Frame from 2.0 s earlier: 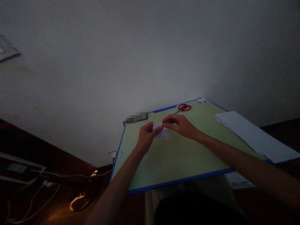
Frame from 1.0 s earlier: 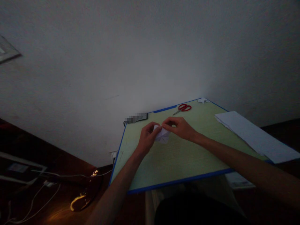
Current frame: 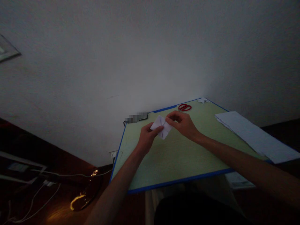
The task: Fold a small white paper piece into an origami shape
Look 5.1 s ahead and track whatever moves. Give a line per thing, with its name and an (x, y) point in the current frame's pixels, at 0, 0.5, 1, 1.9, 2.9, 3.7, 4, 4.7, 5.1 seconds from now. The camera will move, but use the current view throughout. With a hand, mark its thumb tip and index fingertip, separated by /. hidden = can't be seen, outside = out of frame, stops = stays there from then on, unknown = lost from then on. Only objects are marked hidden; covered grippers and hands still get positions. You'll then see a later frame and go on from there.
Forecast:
white folded origami paper: (161, 127) (161, 130) (163, 135) (163, 137) (160, 132) (160, 127) (161, 128) (160, 130) (161, 131)
left hand: (163, 127)/(162, 127) (163, 130)/(160, 132) (164, 136)/(161, 138) (164, 138)/(161, 138) (161, 133)/(158, 134) (162, 127)/(162, 127) (163, 128)/(164, 128) stops
right hand: (165, 120)/(167, 120) (165, 129)/(166, 127) (167, 134)/(169, 135) (170, 136)/(171, 137) (164, 132)/(170, 134) (166, 126)/(169, 132) (169, 123)/(162, 116) (167, 127)/(163, 126) (168, 127)/(161, 124)

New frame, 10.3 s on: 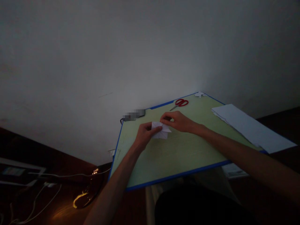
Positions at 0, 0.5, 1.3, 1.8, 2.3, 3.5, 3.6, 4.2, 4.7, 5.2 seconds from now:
white folded origami paper: (160, 130) (160, 132) (160, 134) (159, 124) (157, 123) (159, 131) (159, 131) (158, 130) (157, 125) (156, 121)
left hand: (163, 128)/(162, 127) (163, 129)/(161, 131) (163, 131)/(162, 132) (160, 126)/(160, 124) (159, 125)/(158, 124) (160, 131)/(158, 133) (160, 131)/(158, 132) (159, 130)/(158, 131) (160, 127)/(159, 125) (159, 125)/(157, 121)
right hand: (162, 122)/(161, 124) (163, 128)/(164, 128) (166, 128)/(163, 129) (163, 120)/(167, 122) (161, 123)/(164, 123) (164, 130)/(167, 131) (166, 130)/(168, 131) (170, 126)/(158, 126) (160, 125)/(165, 126) (160, 123)/(163, 125)

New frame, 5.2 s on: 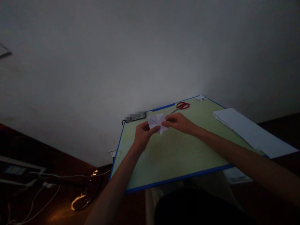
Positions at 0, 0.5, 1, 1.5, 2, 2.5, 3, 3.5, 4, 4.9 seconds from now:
left hand: (161, 127)/(159, 122) (161, 126)/(159, 121) (161, 127)/(149, 113) (162, 128)/(161, 129) (162, 128)/(161, 130) (159, 126)/(155, 117) (157, 125)/(155, 118) (157, 126)/(154, 119) (155, 124)/(148, 114) (160, 126)/(156, 121)
right hand: (162, 125)/(164, 127) (161, 124)/(166, 127) (162, 123)/(165, 125) (162, 123)/(164, 124) (163, 123)/(161, 114) (163, 125)/(160, 122) (164, 129)/(158, 126) (162, 127)/(160, 124) (166, 123)/(159, 113) (162, 124)/(161, 119)

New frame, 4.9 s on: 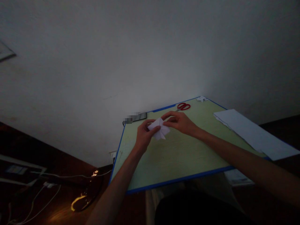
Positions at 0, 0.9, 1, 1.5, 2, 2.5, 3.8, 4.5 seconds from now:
white folded origami paper: (159, 128) (159, 131) (159, 131) (160, 132) (160, 133) (163, 133) (160, 130) (160, 131)
left hand: (161, 127)/(157, 122) (163, 130)/(160, 124) (163, 130)/(160, 126) (164, 131)/(161, 126) (164, 129)/(161, 126) (164, 130)/(163, 127) (162, 127)/(158, 123) (163, 128)/(160, 121)
right hand: (163, 124)/(162, 120) (166, 126)/(161, 127) (165, 126)/(162, 128) (163, 126)/(163, 127) (163, 127)/(160, 124) (156, 123)/(152, 120) (162, 123)/(158, 120) (161, 125)/(164, 125)

